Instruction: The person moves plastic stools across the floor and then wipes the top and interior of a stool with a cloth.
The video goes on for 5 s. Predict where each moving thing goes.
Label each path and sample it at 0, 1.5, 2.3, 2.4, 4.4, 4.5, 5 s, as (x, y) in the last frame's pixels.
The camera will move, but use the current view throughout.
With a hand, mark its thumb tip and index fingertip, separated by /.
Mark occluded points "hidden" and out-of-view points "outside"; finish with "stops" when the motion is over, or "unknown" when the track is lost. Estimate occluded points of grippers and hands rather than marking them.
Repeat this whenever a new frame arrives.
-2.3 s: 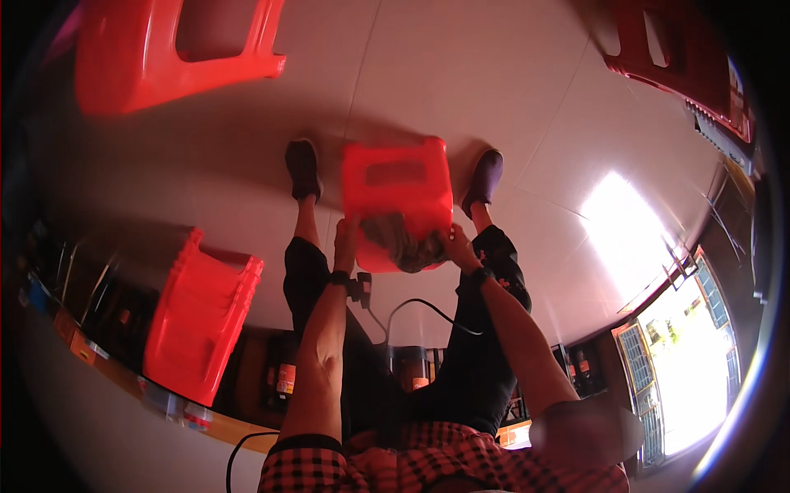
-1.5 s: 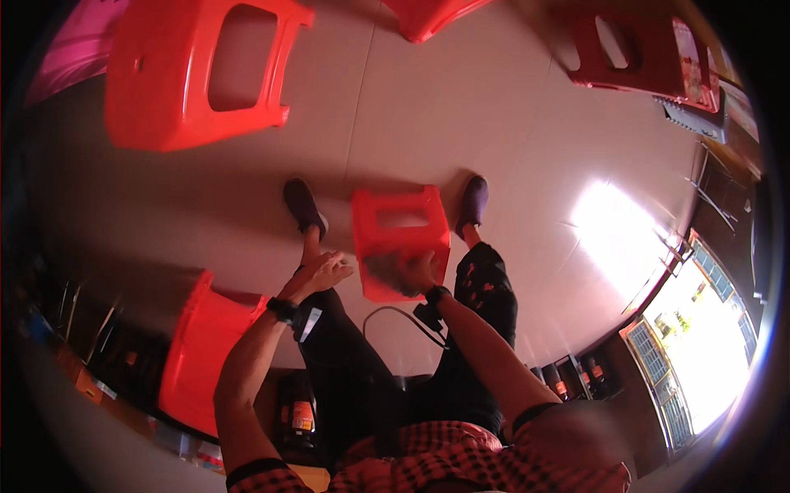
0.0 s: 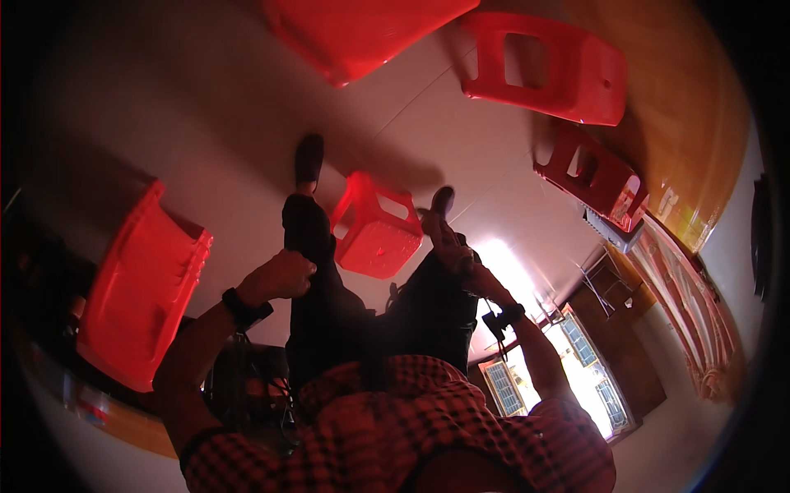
tall red plastic stool: (358, 27) (358, 27) (358, 27) (358, 27) (394, 78) (389, 80) (406, 97)
grey striped cloth: (444, 240) (465, 127) (432, 124) (432, 125) (481, 89) (474, 71) outside
left hand: (305, 277)/(302, 273) (277, 194)/(273, 164) (295, 73)/(289, 41) (306, 57)/(299, 22) (328, 38)/outside (331, 43)/(304, 5) (335, 43)/(331, 16)
right hand: (466, 281)/(461, 264) (523, 114)/(479, 98) (466, 83)/(437, 77) (464, 85)/(435, 79) (480, 70)/(514, 44) (456, 73)/(499, 43) outside

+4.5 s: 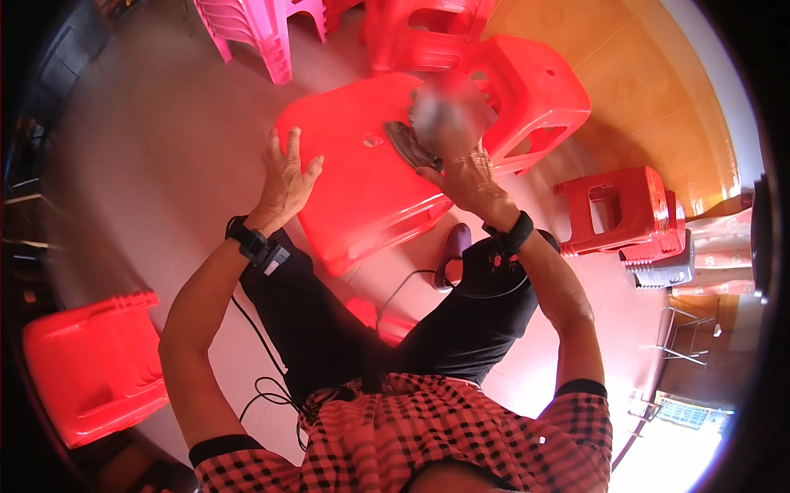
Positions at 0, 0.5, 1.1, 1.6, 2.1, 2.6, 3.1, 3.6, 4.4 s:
tall red plastic stool: (370, 166) (387, 167) (376, 169) (381, 175) (394, 155) (374, 162) (389, 145) (359, 133) (355, 153)
grey striped cloth: (432, 126) (391, 77) (405, 80) (351, 83) (326, 220) (448, 134) (339, 182) (419, 201) (429, 222)
left hand: (324, 155)/(299, 121) (326, 152)/(317, 123) (295, 157)/(294, 134) (284, 130)/(285, 121) (311, 114)/(306, 96) (343, 151)/(339, 113) (346, 127)/(347, 93) (311, 116)/(314, 85) (296, 120)/(304, 88)
right hand: (433, 156)/(453, 110) (376, 95)/(389, 70) (412, 90)/(422, 61) (351, 97)/(363, 67) (372, 242)/(346, 209) (452, 149)/(474, 126) (358, 222)/(364, 192) (432, 213)/(446, 184) (438, 207)/(432, 210)

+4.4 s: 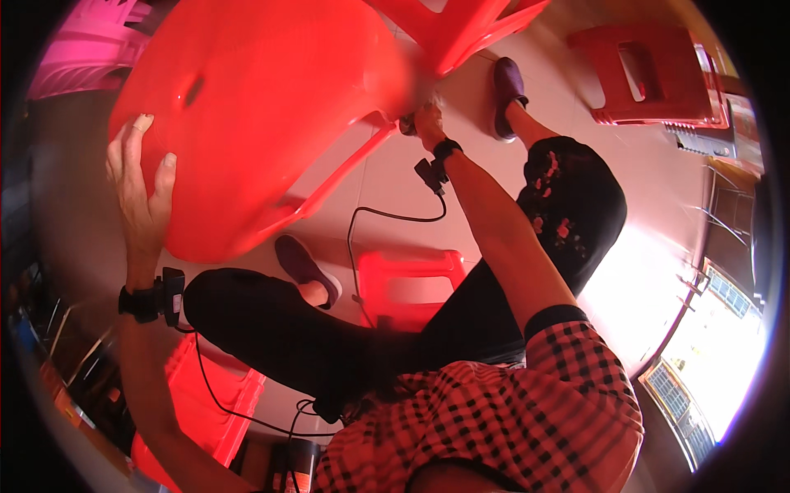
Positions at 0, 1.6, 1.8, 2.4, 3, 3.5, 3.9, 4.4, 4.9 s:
tall red plastic stool: (259, 123) (272, 132) (276, 118) (236, 99) (248, 71) (250, 65) (274, 64) (257, 72) (256, 95)
grey striped cloth: (417, 113) (432, 102) (410, 132) (360, 101) (359, 123) (371, 122) (394, 109) (321, 111) (402, 111)
left hand: (169, 144)/(153, 106) (171, 133)/(150, 100) (187, 111)/(162, 82) (216, 109)/(175, 96) (249, 107)/(201, 79) (162, 76)/(135, 77) (173, 105)/(198, 95) (214, 125)/(237, 123) (172, 179)/(170, 163)
right hand: (421, 93)/(416, 99) (413, 105)/(411, 105) (394, 127)/(393, 133) (370, 104)/(363, 102) (345, 137)/(355, 106) (362, 129)/(376, 104) (386, 104)/(381, 110) (312, 143)/(332, 91) (403, 107)/(414, 90)

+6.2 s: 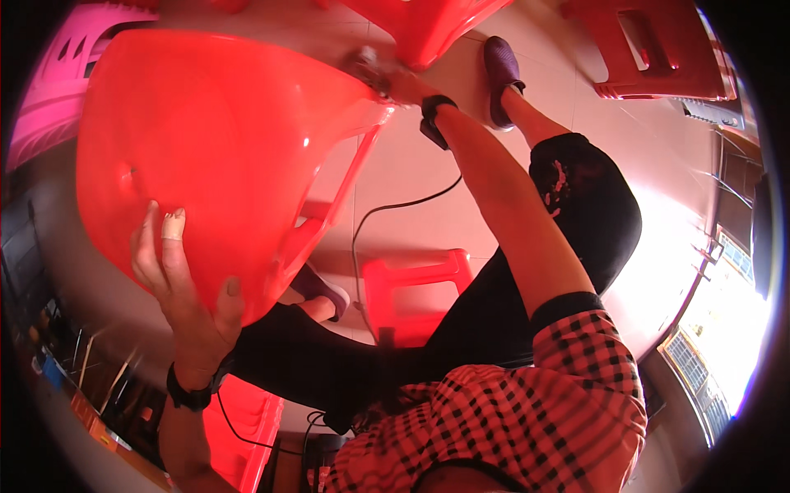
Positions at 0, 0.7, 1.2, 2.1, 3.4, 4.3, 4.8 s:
tall red plastic stool: (222, 166) (238, 131) (238, 124) (243, 114) (234, 91) (241, 83) (236, 79)
grey striped cloth: (370, 70) (397, 99) (367, 174) (373, 164) (278, 16) (221, 118) (397, 88)
left hand: (241, 269)/(178, 207) (251, 153)/(211, 103) (252, 134)/(211, 92) (272, 105)/(225, 63) (137, 138)/(120, 148) (190, 128)/(171, 98) (206, 112)/(184, 83)
right hand: (385, 88)/(375, 76) (385, 102)/(388, 88) (372, 142)/(372, 152) (342, 167)/(346, 157) (277, 33)/outside (246, 177)/(228, 162) (358, 93)/(362, 89)

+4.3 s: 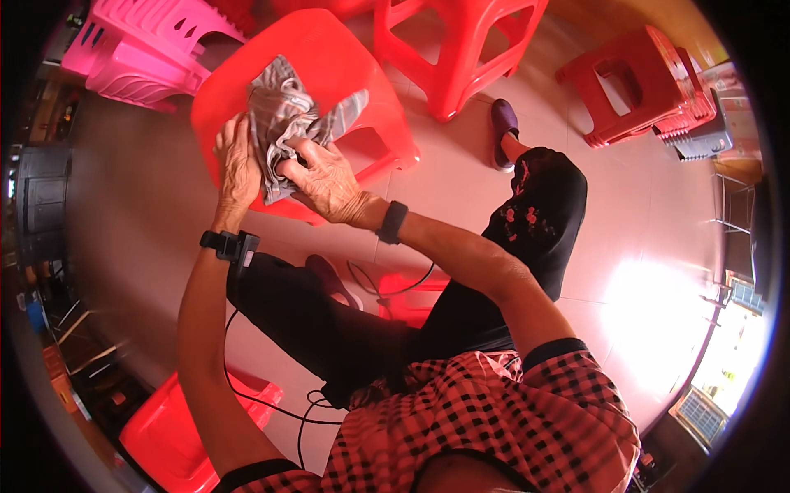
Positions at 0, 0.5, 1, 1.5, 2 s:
tall red plastic stool: (306, 111) (304, 106) (298, 119) (296, 130) (294, 132)
grey striped cloth: (291, 126) (421, 140) (404, 97) (419, 169) (408, 169)
left hand: (260, 133)/(251, 105) (277, 123)/(265, 96) (266, 138)/(255, 108) (244, 168)/(234, 127) (259, 146)/(245, 112)
right hand: (297, 177)/(289, 158) (390, 141)/(394, 139) (413, 84)/(410, 85) (426, 154)/(431, 150) (394, 167)/(404, 173)

